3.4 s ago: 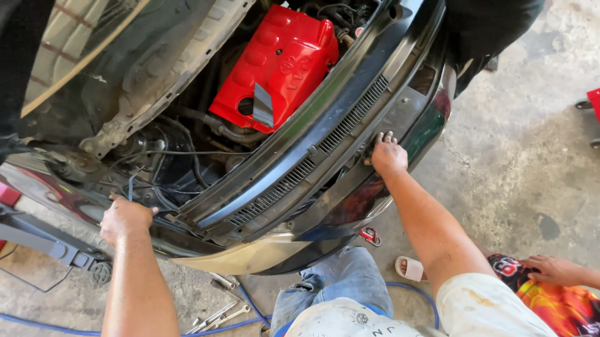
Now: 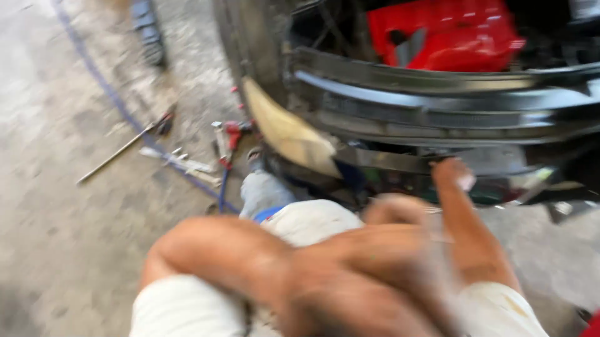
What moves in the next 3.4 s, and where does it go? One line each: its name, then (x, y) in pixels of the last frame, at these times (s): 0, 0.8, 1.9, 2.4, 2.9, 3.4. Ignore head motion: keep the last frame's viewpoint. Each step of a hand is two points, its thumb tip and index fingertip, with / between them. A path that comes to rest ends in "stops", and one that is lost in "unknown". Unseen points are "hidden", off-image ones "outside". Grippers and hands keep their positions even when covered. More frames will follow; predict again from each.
long black plastic cowl panel with vent grille: (450, 105) (426, 120) (442, 122) (445, 120) (454, 125) (428, 126)
left hand: (400, 209)/(387, 205) (286, 73)/(271, 53) (290, 76)/(274, 67) (282, 87)/(269, 62) (285, 74)/(268, 58) (290, 72)/(269, 69)
right hand: (432, 164)/(457, 166) (381, 162)/(392, 165) (422, 116)/(439, 117) (396, 50)/(415, 40) (397, 55)/(412, 50) (479, 127)/(471, 152)

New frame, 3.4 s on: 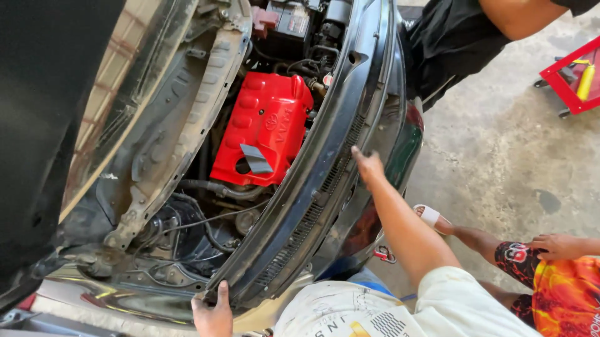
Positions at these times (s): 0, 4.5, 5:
long black plastic cowl panel with vent grille: (330, 164) (254, 118) (238, 113)
left hand: (224, 282)/(211, 297) outside unknown
right hand: (353, 145)/(370, 152) (277, 102)/(283, 110) (260, 89)/(267, 98)

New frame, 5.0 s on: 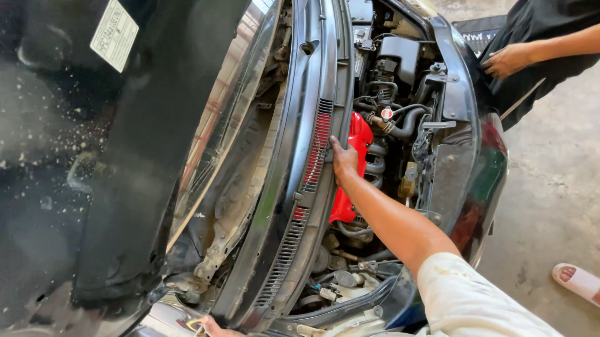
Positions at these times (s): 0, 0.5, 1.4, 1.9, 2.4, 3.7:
long black plastic cowl panel with vent grille: (309, 159) (306, 158) (287, 152) (290, 149) (290, 153) (271, 149)
right hand: (330, 136)/(336, 143) (331, 129)/(346, 139) (315, 129)/(322, 137) (315, 127)/(319, 135) (321, 129)/(322, 136) (291, 131)/(303, 130)

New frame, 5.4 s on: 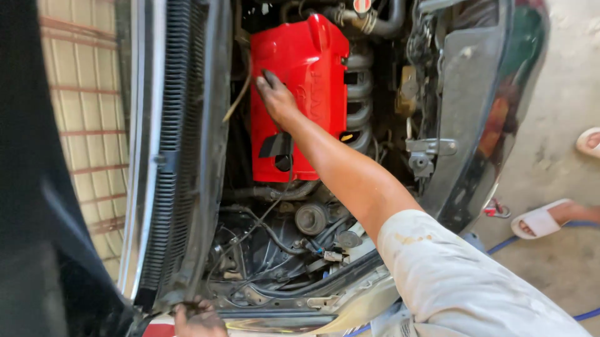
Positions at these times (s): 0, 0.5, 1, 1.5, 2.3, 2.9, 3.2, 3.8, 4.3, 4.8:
long black plastic cowl panel with vent grille: (178, 117) (157, 112) (132, 107) (159, 125) (161, 177) (160, 208) (162, 227) (154, 250) (160, 244) (162, 209)
thin black rubber washer hose: (286, 187) (257, 175) (265, 193) (273, 169) (249, 179) hidden hidden hidden hidden hidden
right hand: (258, 78)/(261, 72) (235, 79)/(234, 64) (217, 90)/(213, 71) (236, 117)/(229, 98) (238, 182)/(239, 173) (194, 198)/(193, 196) (186, 225)/(186, 207) (183, 278)/(182, 259) (166, 307)/(163, 299) (188, 284)/(191, 280)

